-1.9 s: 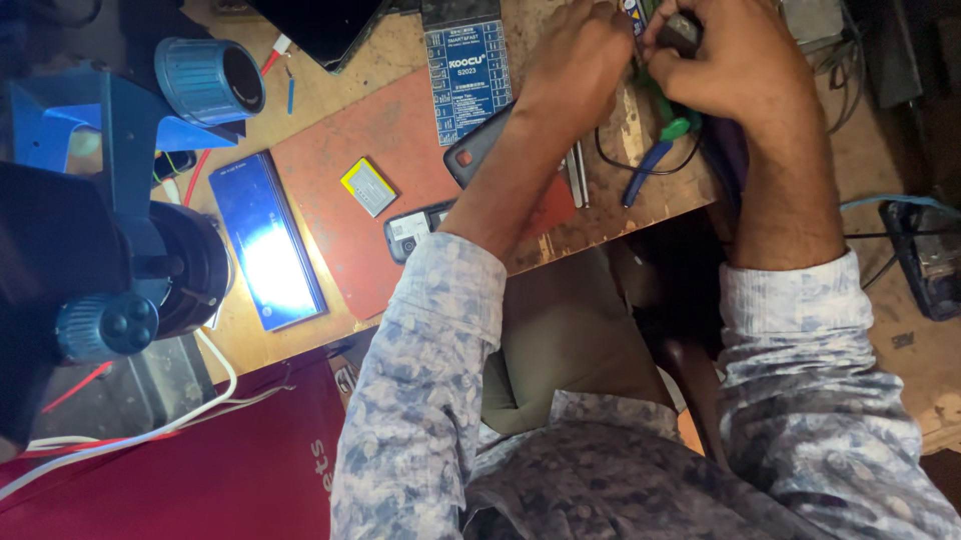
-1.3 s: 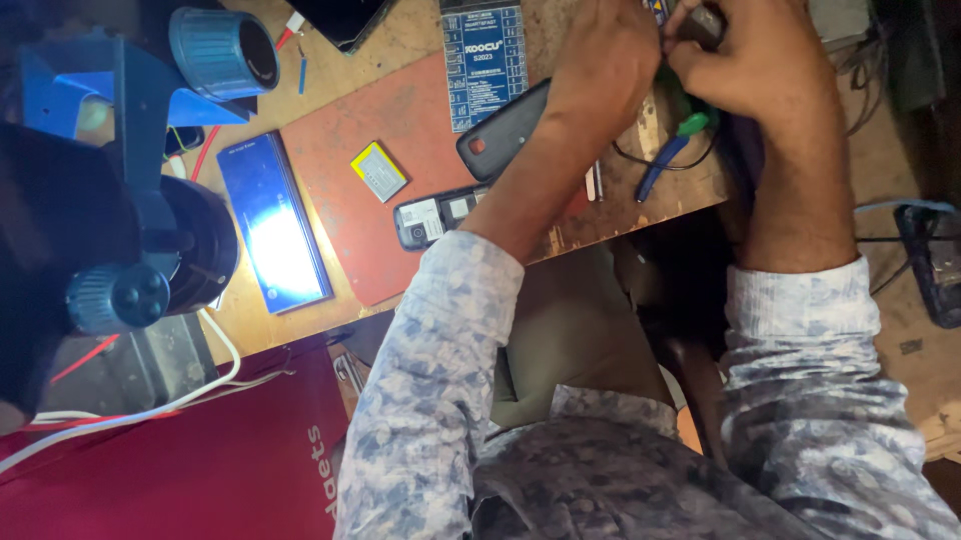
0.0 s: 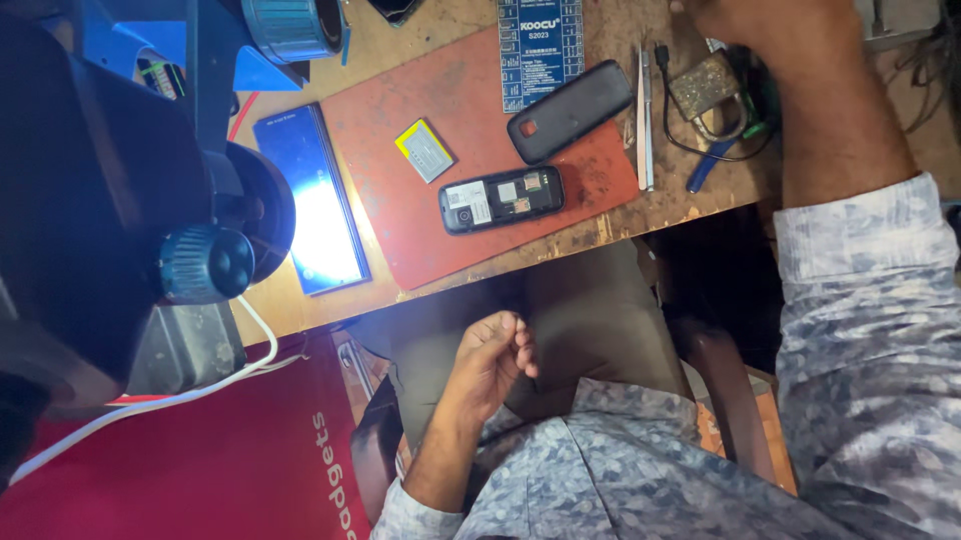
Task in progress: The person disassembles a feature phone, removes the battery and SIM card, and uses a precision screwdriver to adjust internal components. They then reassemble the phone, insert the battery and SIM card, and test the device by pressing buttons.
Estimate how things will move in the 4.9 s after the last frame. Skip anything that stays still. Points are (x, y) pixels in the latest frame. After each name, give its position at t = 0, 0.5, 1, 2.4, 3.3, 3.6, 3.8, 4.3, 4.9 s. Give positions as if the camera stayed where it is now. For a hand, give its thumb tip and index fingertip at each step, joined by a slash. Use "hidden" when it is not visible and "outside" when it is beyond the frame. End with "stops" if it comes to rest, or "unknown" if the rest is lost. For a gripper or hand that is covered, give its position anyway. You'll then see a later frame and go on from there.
blue screwdriver case sleeve: (314, 198) (314, 198) (314, 198) (314, 198) (314, 198) (314, 198) (314, 198) (311, 194) (324, 239)
black feature phone with open back: (500, 199) (500, 199) (500, 199) (498, 185) (526, 193) stops
left hand: (507, 314)/(520, 331) (516, 316)/(528, 308) (501, 313)/(509, 324) (461, 231)/(448, 216) (588, 85)/(582, 79) (573, 70)/(573, 67) (504, 134)/(481, 153) (353, 221)/(271, 215) (318, 262)/(318, 235)

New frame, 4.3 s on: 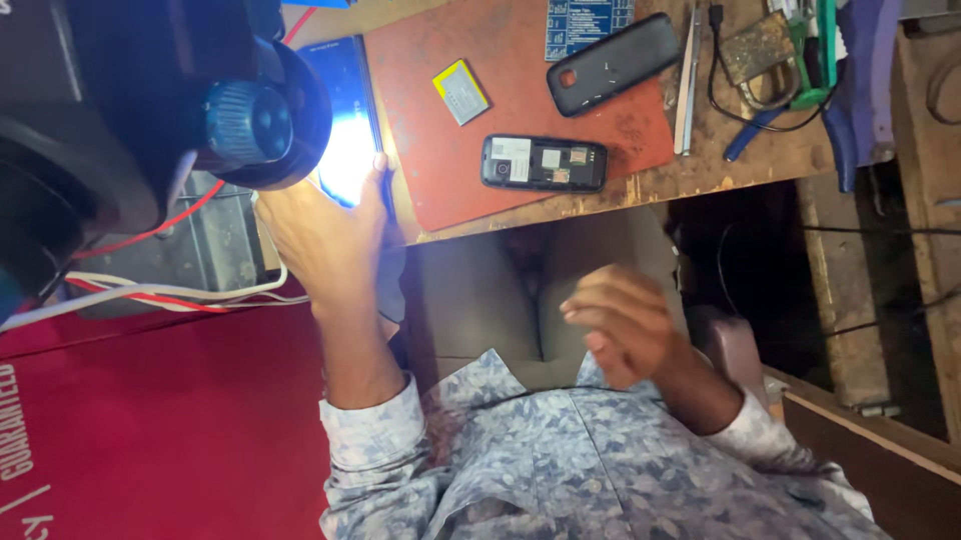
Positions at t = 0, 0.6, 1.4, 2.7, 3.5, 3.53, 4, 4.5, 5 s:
blue screwdriver case sleeve: (344, 127) (350, 178) (417, 262) (502, 378) (314, 258) (318, 254) (338, 208) stops
grey screwdriver bit tray: hidden hidden hidden (552, 302) (572, 267) (569, 270) (541, 281) (535, 314) (542, 299)
blue precision screwdriver handle: hidden hidden hidden hidden (563, 249) (563, 249) (563, 249) (563, 249) (528, 289)
left hand: (382, 164)/(299, 145) (342, 201)/(342, 174) (429, 286)/(432, 258) (474, 401)/(482, 370) (327, 287)/(302, 252) (331, 285)/(304, 248) (345, 230)/(316, 212) (440, 344)/(510, 312) (492, 345)/(550, 319)
right hand: (588, 331)/(578, 316) (486, 335)/(483, 296) (487, 349)/(477, 299) (570, 314)/(558, 308) (665, 247)/(650, 220) (658, 250)/(644, 223) (631, 270)/(619, 236) (607, 263)/(603, 243) (560, 272)/(566, 235)

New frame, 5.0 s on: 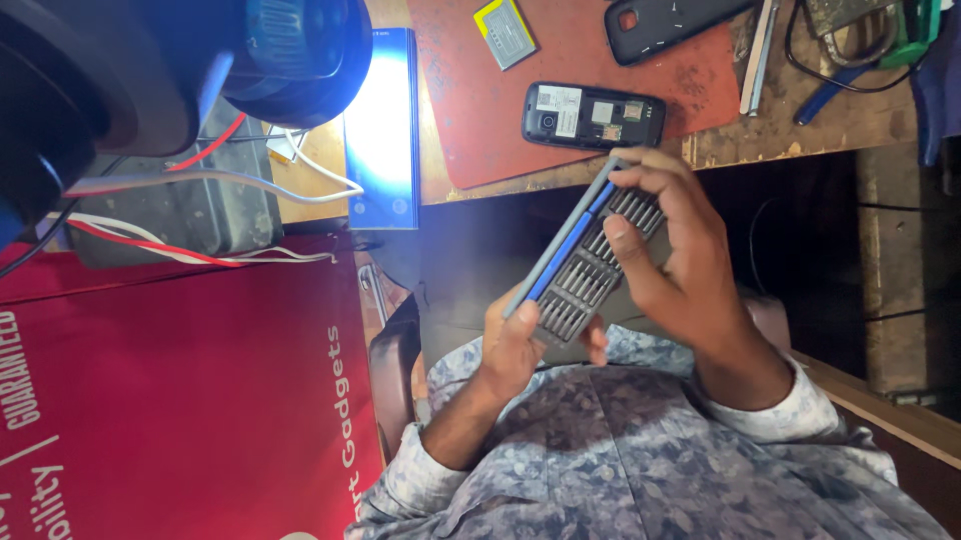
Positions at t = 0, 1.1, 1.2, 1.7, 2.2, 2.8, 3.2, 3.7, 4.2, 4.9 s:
grey screwdriver bit tray: (586, 252) (604, 239) (605, 241) (608, 243) (600, 242) (592, 227) (473, 170) (435, 119) stops
blue precision screwdriver handle: (571, 240) hidden hidden hidden (670, 256) (675, 250) (714, 252) (704, 264) (662, 276) (616, 274)
small metal screwdriver bit: hidden hidden hidden hidden hidden (630, 192) (706, 220) (696, 230) (612, 257) (591, 275)
left hand: (527, 298)/(587, 278) (524, 302)/(598, 267) (525, 303)/(597, 266) (532, 305)/(602, 266) (546, 314)/(600, 267) (531, 291)/(587, 259) (425, 247)/(483, 209) (449, 215)/(454, 209) (530, 274)/(512, 257) (558, 271)/(569, 263)
right hand: (611, 221)/(621, 181) (639, 273)/(649, 252) (620, 281)/(634, 256) (658, 226)/(667, 203) (621, 233)/(645, 190) (644, 208)/(661, 200) (741, 205)/(705, 212) (728, 215)/(692, 222) (638, 241)/(623, 252) (613, 286)/(611, 231)

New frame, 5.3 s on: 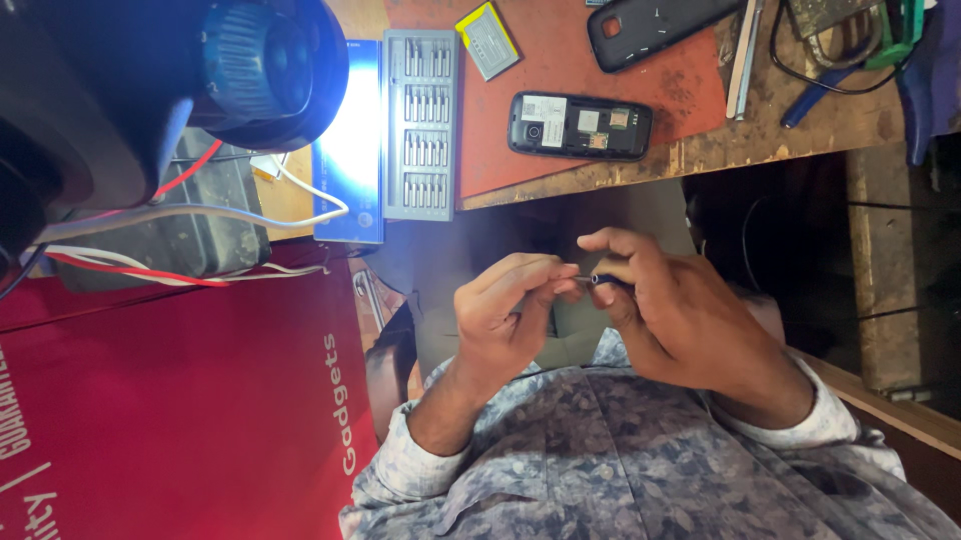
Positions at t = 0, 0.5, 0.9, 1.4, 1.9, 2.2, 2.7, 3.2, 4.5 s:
blue precision screwdriver handle: (605, 279) (608, 291) (619, 291) (612, 294) (615, 312) (635, 307) (819, 209) (868, 118) (813, 80)
small metal screwdriver bit: (583, 279) (589, 286) (592, 285) (591, 289) (622, 266) (641, 252) (672, 229) (737, 103) (718, 87)
left hand: (551, 274)/(566, 267) (561, 280)/(573, 273) (553, 282)/(577, 275) (567, 283)/(580, 276) (571, 304)/(598, 300) (571, 294)/(594, 289) (650, 235)/(662, 203) (622, 58)/(625, 59) (604, 53)/(604, 56)
right hand: (602, 291)/(603, 242) (607, 314)/(594, 244) (607, 301)/(595, 253) (603, 308)/(601, 250) (610, 323)/(586, 260) (632, 329)/(594, 262) (864, 180)/(863, 169) (886, 109)/outside (783, 86)/(897, 78)

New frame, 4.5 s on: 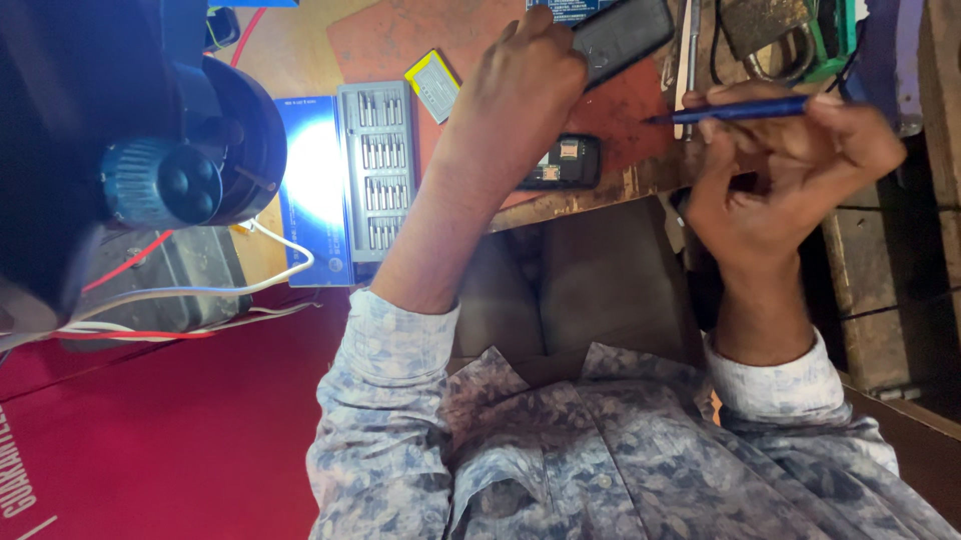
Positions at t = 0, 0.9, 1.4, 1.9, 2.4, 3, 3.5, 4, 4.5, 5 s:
blue precision screwdriver handle: (739, 111) (771, 106) (739, 158) (650, 215) (635, 244) (535, 207) (487, 161) (494, 156) (516, 152) (508, 146)
small metal screwdriver bit: (652, 121) (657, 116) (604, 157) (524, 214) (502, 238) (455, 223) hidden hidden hidden hidden
black feature phone with open back: (562, 162) (562, 162) (562, 162) (562, 162) (562, 162) (562, 162) (517, 176) (512, 176) (520, 165) (506, 163)
left hand: (553, 85)/(554, 88) (562, 75)/(562, 78) (479, 162)/(436, 137) (482, 217)/(469, 202) (500, 236)/(484, 228) (480, 215)/(468, 202) (447, 226)/(462, 184) (476, 211)/(441, 118) (498, 198)/(418, 139) (491, 207)/(418, 162)
right hand: (717, 114)/(811, 110) (748, 108)/(885, 104) (711, 161)/(803, 139) (617, 210)/(646, 188) (614, 248)/(628, 222) (553, 219)/(563, 195) (510, 170)/(507, 127) (514, 167)/(530, 130) (528, 169)/(551, 117) (523, 167)/(536, 103)

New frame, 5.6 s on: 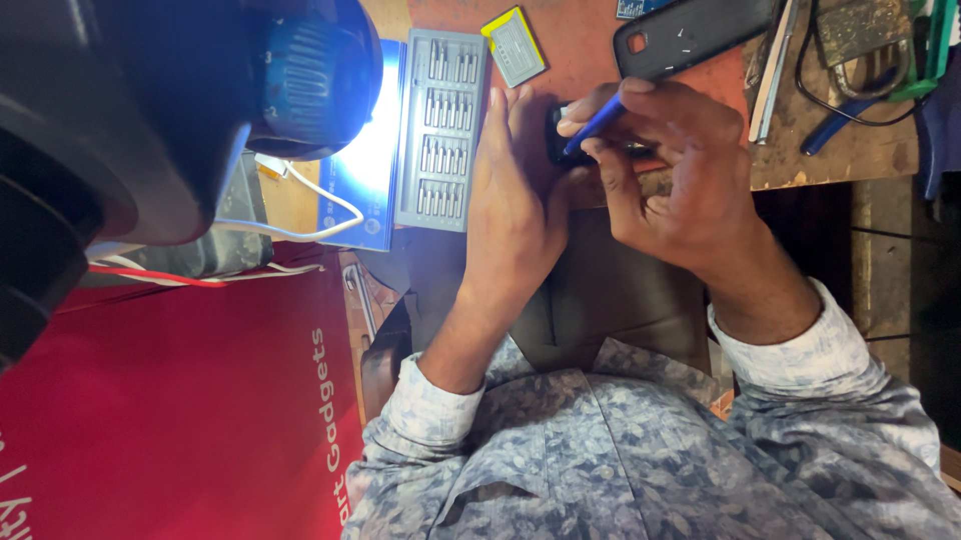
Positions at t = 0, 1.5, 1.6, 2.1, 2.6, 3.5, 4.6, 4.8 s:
blue precision screwdriver handle: (595, 123) (598, 142) (587, 134) (609, 133) (602, 137) (597, 134) (719, 84) (911, 70)
small metal screwdriver bit: hidden hidden hidden hidden hidden hidden (619, 112) (735, 75)
black feature phone with open back: (601, 137) (608, 123) (609, 142) (617, 125) (617, 125) (656, 110) (634, 122) (653, 122)
left hand: (561, 171)/(494, 89) (561, 158)/(500, 75) (560, 166)/(499, 79) (567, 158)/(509, 85) (569, 165)/(515, 81) (573, 146)/(520, 65) (585, 150)/(520, 67) (594, 131)/(558, 66)
right hand: (597, 147)/(633, 78) (571, 165)/(641, 140) (581, 166)/(623, 117) (559, 148)/(637, 108) (586, 151)/(633, 117) (583, 142)/(613, 116) (678, 100)/(807, 75) (839, 70)/outside

